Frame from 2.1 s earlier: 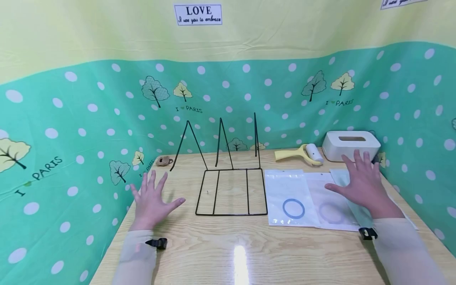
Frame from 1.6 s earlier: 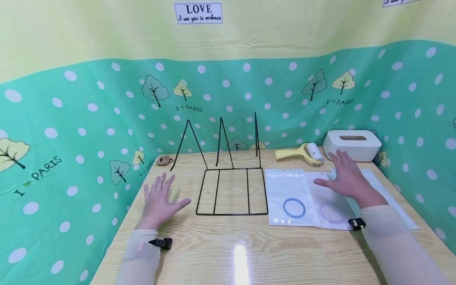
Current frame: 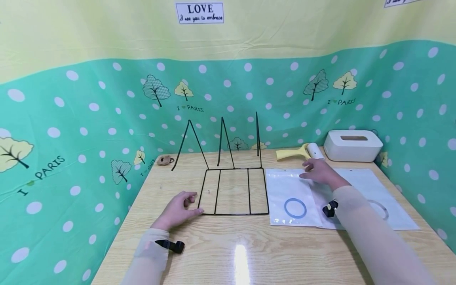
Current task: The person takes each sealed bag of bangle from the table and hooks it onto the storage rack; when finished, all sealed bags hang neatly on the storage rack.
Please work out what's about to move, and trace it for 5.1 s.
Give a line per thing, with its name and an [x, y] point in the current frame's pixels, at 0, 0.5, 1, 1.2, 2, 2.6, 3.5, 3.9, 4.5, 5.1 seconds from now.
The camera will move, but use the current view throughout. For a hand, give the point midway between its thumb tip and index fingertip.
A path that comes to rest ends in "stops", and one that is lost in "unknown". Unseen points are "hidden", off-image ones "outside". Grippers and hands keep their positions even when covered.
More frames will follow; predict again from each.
sealed bag with blue bangle: [291, 196] [291, 196] [291, 196] [291, 196] [291, 196] [290, 194] [293, 188] [296, 187] [300, 185] [299, 179]
right hand: [300, 171] [300, 174] [300, 172] [299, 174] [298, 175] [300, 169] [306, 165] [312, 164] [319, 160] [322, 159]

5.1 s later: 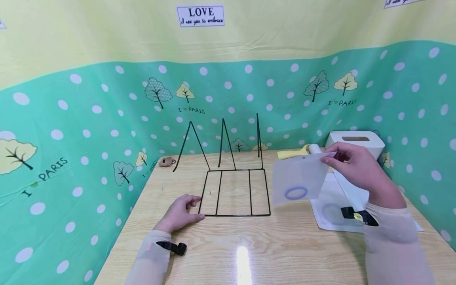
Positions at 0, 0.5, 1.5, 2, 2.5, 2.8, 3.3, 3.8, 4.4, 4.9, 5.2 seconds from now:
sealed bag with blue bangle: [299, 180] [297, 179] [267, 186] [253, 188] [238, 187] [231, 189] [219, 193] [210, 195] [199, 195] [193, 194] [190, 194]
left hand: [199, 210] [199, 210] [199, 210] [191, 204] [186, 201] [190, 205] [194, 212] [189, 211] [182, 210] [175, 210] [172, 209]
right hand: [322, 160] [327, 160] [297, 167] [281, 169] [266, 170] [257, 174] [242, 179] [232, 186] [220, 186] [214, 184] [210, 185]

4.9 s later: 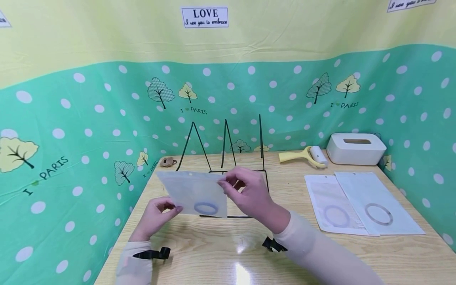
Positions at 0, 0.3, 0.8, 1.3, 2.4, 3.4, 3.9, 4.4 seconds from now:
sealed bag with blue bangle: [195, 194] [192, 194] [189, 193] [187, 194] [184, 190] [186, 181] [187, 172] [191, 165]
left hand: [176, 210] [173, 209] [171, 208] [168, 210] [165, 207] [166, 202] [167, 191] [172, 182]
right hand: [217, 184] [213, 185] [210, 185] [205, 184] [201, 179] [206, 171] [206, 161] [208, 154]

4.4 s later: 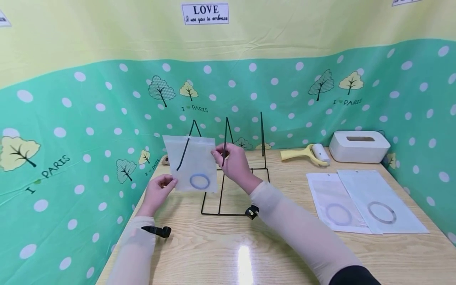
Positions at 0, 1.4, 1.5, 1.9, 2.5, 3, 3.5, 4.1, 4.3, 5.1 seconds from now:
sealed bag with blue bangle: [192, 164] [195, 153] stops
left hand: [173, 181] [177, 168] [177, 169] [177, 169] [176, 169] [171, 170] [177, 180] [193, 193] [198, 196] [202, 203]
right hand: [209, 153] [211, 141] [211, 141] [211, 141] [216, 148] [226, 162] [248, 172] [295, 149] [310, 143] [349, 132]

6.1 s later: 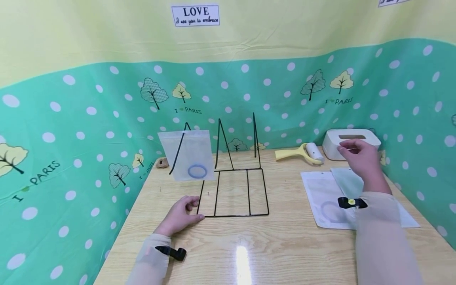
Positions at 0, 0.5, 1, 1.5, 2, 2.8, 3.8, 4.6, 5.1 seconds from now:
sealed bag with pale purple bangle: [329, 199] [329, 199] [329, 199] [329, 199] [329, 200] [322, 202] [314, 201] [322, 190] hidden
right hand: [341, 144] [332, 155] [327, 166] [323, 173] [319, 177] [307, 175] [313, 167] [330, 160] [331, 159]

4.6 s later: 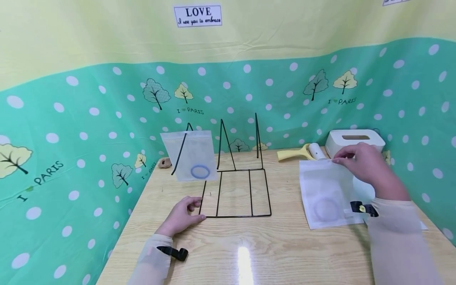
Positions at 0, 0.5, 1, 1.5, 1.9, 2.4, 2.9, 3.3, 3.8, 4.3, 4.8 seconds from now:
sealed bag with pale purple bangle: [328, 193] [322, 188] [319, 185] [320, 186] [322, 187] [325, 181] [324, 184] [317, 191] [302, 197] [283, 196] [267, 195]
right hand: [333, 160] [334, 160] [330, 159] [332, 159] [333, 161] [339, 158] [341, 157] [333, 161] [318, 167] [301, 169] [280, 167]

